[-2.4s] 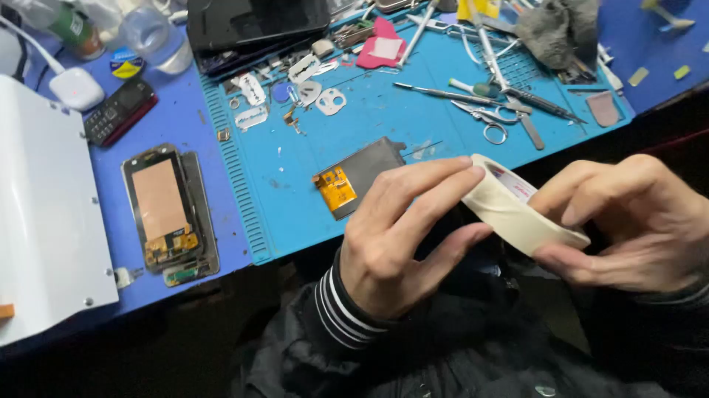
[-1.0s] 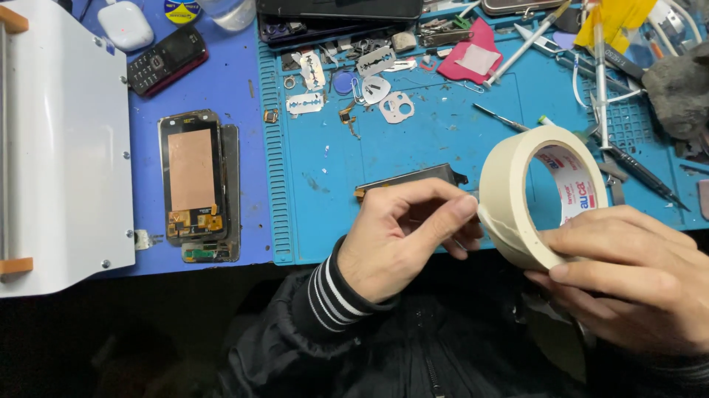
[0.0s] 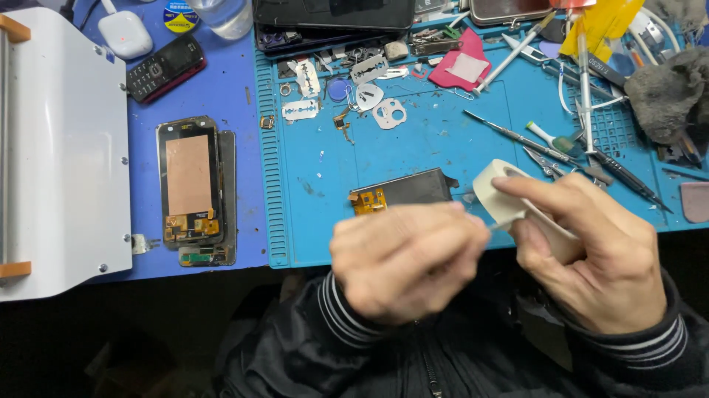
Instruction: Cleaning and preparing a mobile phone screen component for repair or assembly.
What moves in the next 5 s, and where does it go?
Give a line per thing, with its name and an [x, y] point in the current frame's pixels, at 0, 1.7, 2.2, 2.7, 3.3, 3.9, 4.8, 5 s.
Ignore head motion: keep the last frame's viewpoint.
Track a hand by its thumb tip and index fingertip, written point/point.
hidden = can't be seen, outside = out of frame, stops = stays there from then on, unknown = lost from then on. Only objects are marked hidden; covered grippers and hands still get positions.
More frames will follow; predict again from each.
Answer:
roll of masking tape: [523, 208] [698, 397] hidden hidden hidden hidden hidden hidden
small torn piece of masking tape: hidden [355, 233] [337, 252] [421, 272] [419, 237] [418, 209] [416, 202] [412, 207]
left hand: [480, 233]/[473, 233] [353, 224]/[354, 218] [343, 239]/[345, 223] [410, 268]/[412, 263] [396, 266]/[397, 262] [324, 236]/[323, 221] [416, 249]/[398, 219] [418, 248]/[401, 219]
right hand: [518, 222]/[505, 183] outside/[664, 331] unknown

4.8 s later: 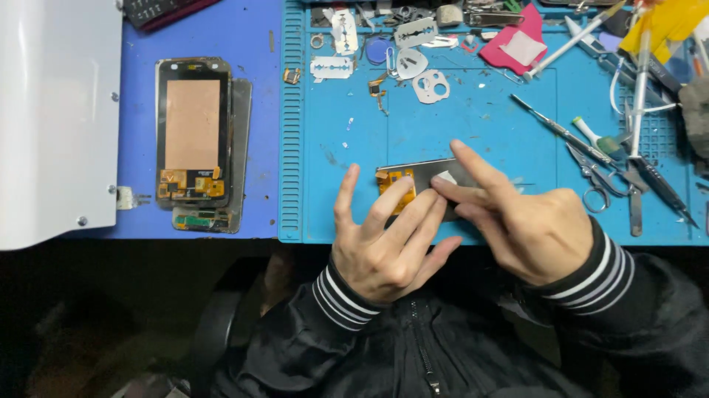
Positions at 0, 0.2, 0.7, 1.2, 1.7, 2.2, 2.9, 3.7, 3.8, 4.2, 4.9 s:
small torn piece of masking tape: [445, 180] [440, 185] [436, 192] stops
orange striped pen: hidden hidden hidden hidden hidden hidden [546, 148] [489, 169] stops
dark grey cleaning cloth: [697, 116] [697, 116] [697, 116] [697, 116] outside hidden hidden hidden hidden hidden hidden
left hand: [460, 236]/[442, 200] [462, 235]/[445, 200] [471, 254]/[451, 185] [473, 259]/[453, 185] [472, 263]/[456, 185] [460, 256]/[445, 201] [416, 285]/[425, 287] [413, 234]/[418, 206] [406, 227]/[417, 206] stops
right hand: [468, 206]/[461, 151] [499, 184]/[488, 137] [650, 148]/[666, 133] [698, 148]/outside [697, 109]/outside [691, 151]/[696, 137] [490, 156]/[523, 143] [432, 180]/[447, 177] [431, 181]/[444, 179] [431, 183]/[447, 178] [436, 180]/[453, 180]

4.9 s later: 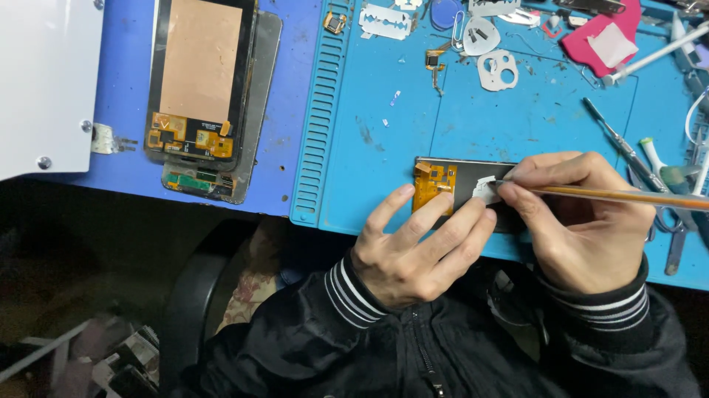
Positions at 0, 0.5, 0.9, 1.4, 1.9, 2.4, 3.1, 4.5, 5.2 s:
orange striped pen: [607, 195] [609, 208] [608, 205] [610, 200] [624, 198] [699, 190] outside stops
left hand: [478, 237]/[492, 215] [481, 237]/[492, 215] [480, 239]/[492, 217] [481, 239]/[493, 216] [483, 239]/[495, 217] [487, 247]/[503, 223] [492, 314]/[500, 302] [491, 308]/[506, 294] [490, 316]/[507, 300]
right hand: [504, 181]/[527, 187] [501, 193]/[524, 199] [497, 196]/[517, 197] [508, 194]/[532, 200] [523, 189]/[548, 194] [623, 195]/[687, 158] [665, 290]/[662, 263] outside outside

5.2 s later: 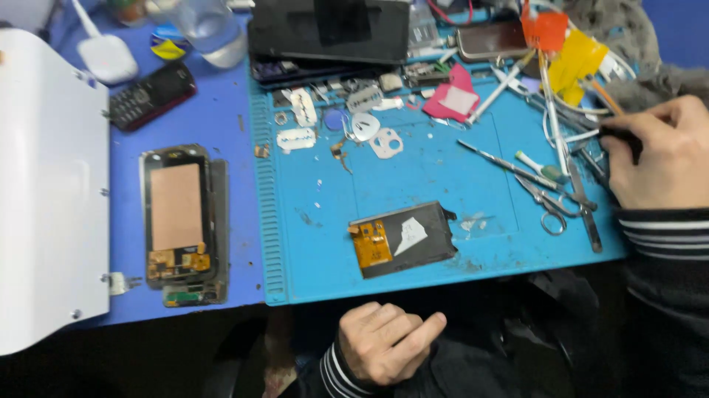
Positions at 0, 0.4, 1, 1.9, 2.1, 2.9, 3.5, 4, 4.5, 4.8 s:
black curved tweezers: [612, 130] [593, 156] [549, 217] [501, 278] [504, 278] [495, 271] [495, 281] [492, 281] [491, 263] [476, 252]
left hand: [429, 334]/[441, 315] [422, 307]/[427, 297] [389, 337]/[410, 312] [359, 279]/[361, 275] [357, 278]/[355, 281] [357, 285]/[359, 272] [363, 286]/[361, 274] stops

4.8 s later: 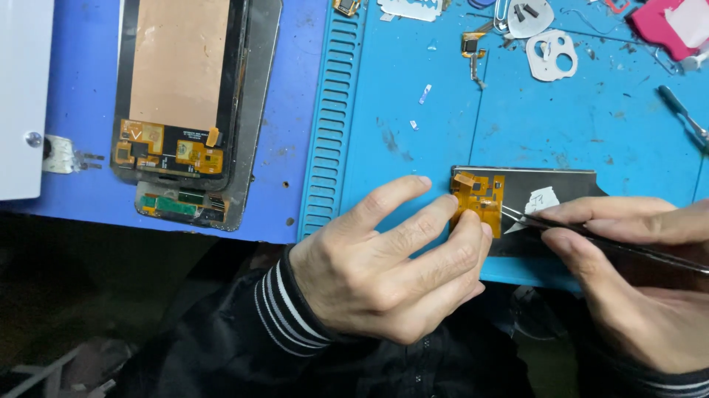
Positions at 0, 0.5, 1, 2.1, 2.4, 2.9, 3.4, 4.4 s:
black curved tweezers: [618, 245] [616, 246] [617, 248] [610, 268] [605, 271] [604, 270] [595, 280] [611, 278]
left hand: [492, 260]/[478, 238] [492, 262]/[475, 243] [488, 262]/[473, 245] [488, 268]/[482, 232] [498, 275]/[475, 240] [496, 324]/[480, 233] [495, 316]/[478, 238] [493, 319]/[489, 234]
right hand: [555, 218]/[579, 237] [544, 214]/[563, 232] [544, 213]/[571, 240] [535, 230]/[545, 244] [522, 243]/[565, 258] [524, 247]/[572, 254] [519, 264]/[561, 268] [524, 241]/[538, 242]

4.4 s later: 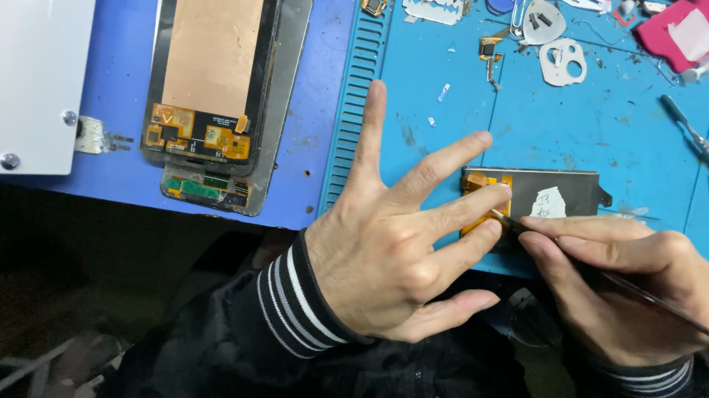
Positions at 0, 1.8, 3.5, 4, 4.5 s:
black screen panel with orange flex circuit: [530, 210] [510, 184] stops
black curved tweezers: [609, 276] outside stops
left hand: [501, 307]/[496, 227] [512, 361]/[522, 356] [513, 360]/[540, 369] [519, 294]/[543, 283] [527, 297]/[559, 292]
right hand: [527, 239]/[540, 239] [702, 243]/[695, 225] unknown

